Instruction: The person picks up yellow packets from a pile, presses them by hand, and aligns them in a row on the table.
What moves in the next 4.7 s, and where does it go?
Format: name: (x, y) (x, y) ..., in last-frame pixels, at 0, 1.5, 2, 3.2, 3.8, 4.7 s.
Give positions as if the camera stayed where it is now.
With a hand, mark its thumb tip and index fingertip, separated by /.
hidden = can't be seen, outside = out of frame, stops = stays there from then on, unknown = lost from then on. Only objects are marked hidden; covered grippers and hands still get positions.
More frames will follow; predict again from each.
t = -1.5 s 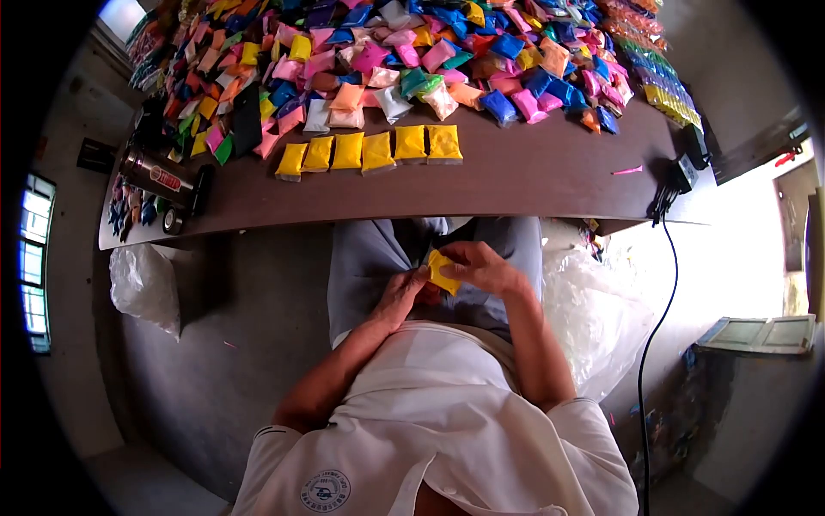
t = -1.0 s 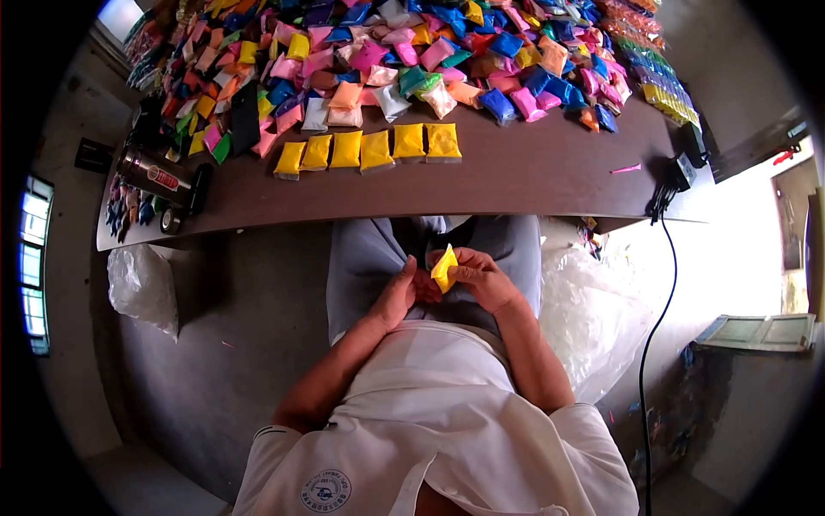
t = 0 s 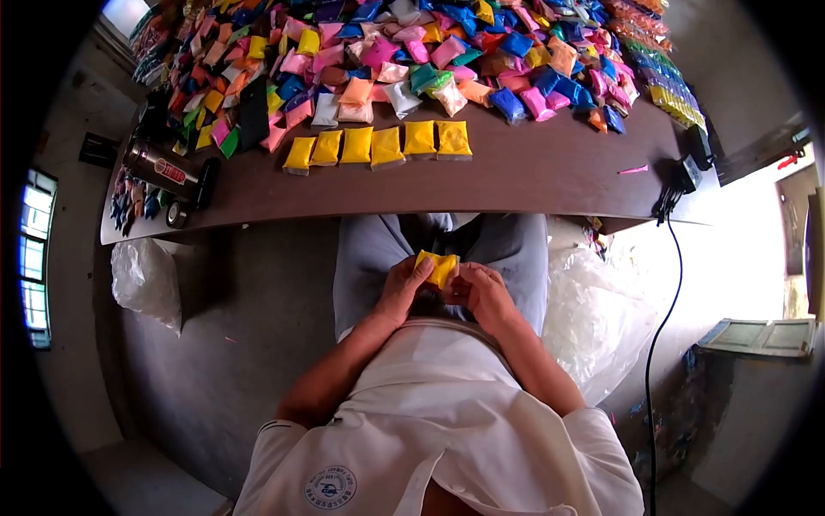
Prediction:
left hand: (425, 259)/(438, 266) (437, 265)/(441, 263) (419, 256)/(440, 268) (444, 272)/(441, 271) (437, 269)/(439, 271) (438, 268)/(440, 268)

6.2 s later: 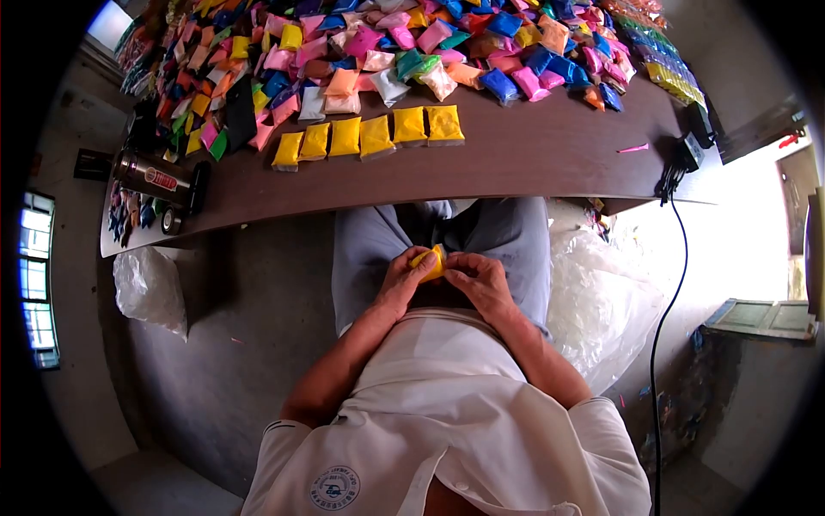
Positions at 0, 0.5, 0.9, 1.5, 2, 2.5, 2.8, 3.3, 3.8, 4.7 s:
right hand: (450, 271)/(448, 265) (454, 264)/(449, 264) (456, 262)/(447, 261) (448, 267)/(447, 265) (462, 259)/(452, 258) (460, 262)/(454, 260) (458, 268)/(453, 263) (455, 273)/(453, 266) (449, 278)/(450, 270) (459, 263)/(450, 263)

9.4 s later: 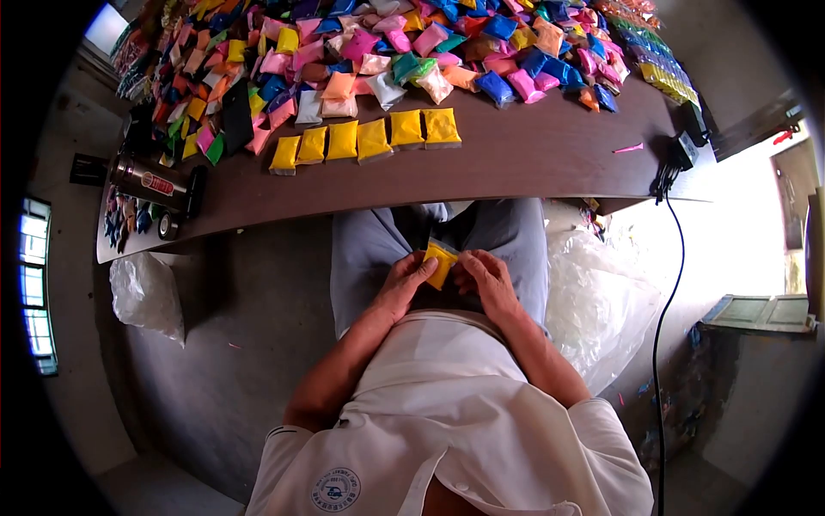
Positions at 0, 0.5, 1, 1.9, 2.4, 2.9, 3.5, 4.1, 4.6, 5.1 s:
yellow packet: (440, 263) (442, 262) (446, 255) (446, 257) (448, 254) (449, 254) (448, 251) (443, 248) (477, 220) (486, 126)
right hand: (468, 254)/(458, 259) (454, 264)/(452, 263) (460, 255)/(456, 253) (444, 275)/(446, 258) (459, 260)/(455, 252) (462, 254)/(453, 250) (455, 260)/(449, 252) (458, 255)/(449, 245) (477, 231)/(478, 215) (488, 129)/(497, 110)

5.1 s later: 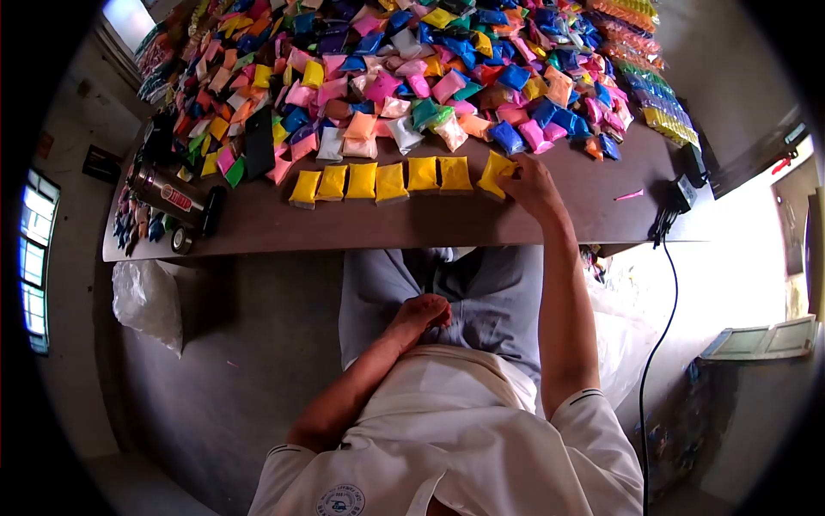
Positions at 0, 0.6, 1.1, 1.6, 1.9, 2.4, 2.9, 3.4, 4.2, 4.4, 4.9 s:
yellow packet: (496, 174) (489, 177) (487, 177) (481, 172) (480, 170) (488, 173) stops
yellow packet: (535, 88) (535, 88) (535, 88) (535, 88) (535, 88) (535, 88) (535, 88) (535, 88) (536, 88) (541, 92) (524, 182)
right hand: (499, 179)/(508, 160) (494, 173)/(488, 155) (490, 178)/(493, 163) (470, 181)/(474, 163) (461, 181)/(463, 168) (394, 190)/(397, 173) (348, 195)/(345, 180) (438, 137)/(438, 118) (525, 94)/(548, 83) (532, 100)/(556, 86) (530, 181)/(521, 170)

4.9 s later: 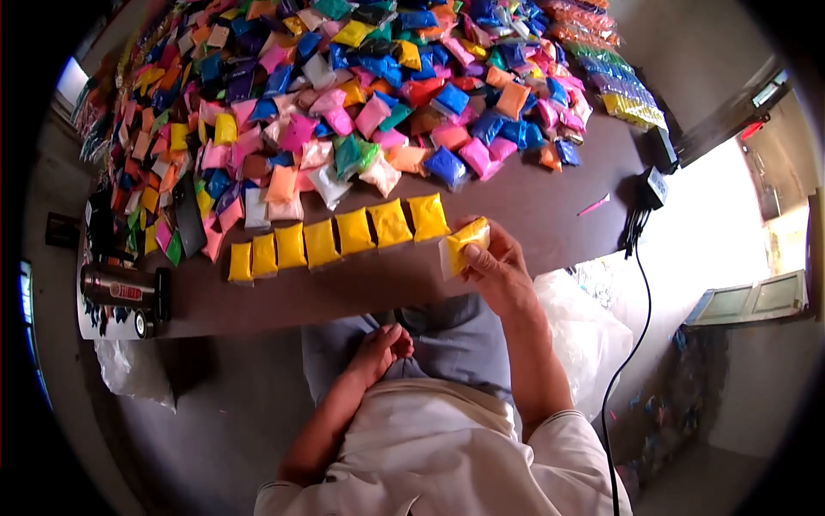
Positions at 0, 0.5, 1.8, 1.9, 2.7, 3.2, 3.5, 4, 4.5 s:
yellow packet: (465, 245) (451, 340) (426, 359) stops
left hand: (396, 327)/(403, 337) (400, 346)/(412, 354) (428, 376)/(429, 375) (432, 379)/(432, 375) (431, 372)/(429, 371) stops
right hand: (472, 248)/(462, 226) (449, 344)/(451, 331) (436, 359)/(426, 355) (436, 358)/(427, 354) (431, 358)/(423, 350) (427, 353)/(421, 347) (427, 353)/(421, 350) (431, 352)/(427, 350) (424, 349)/(420, 346)

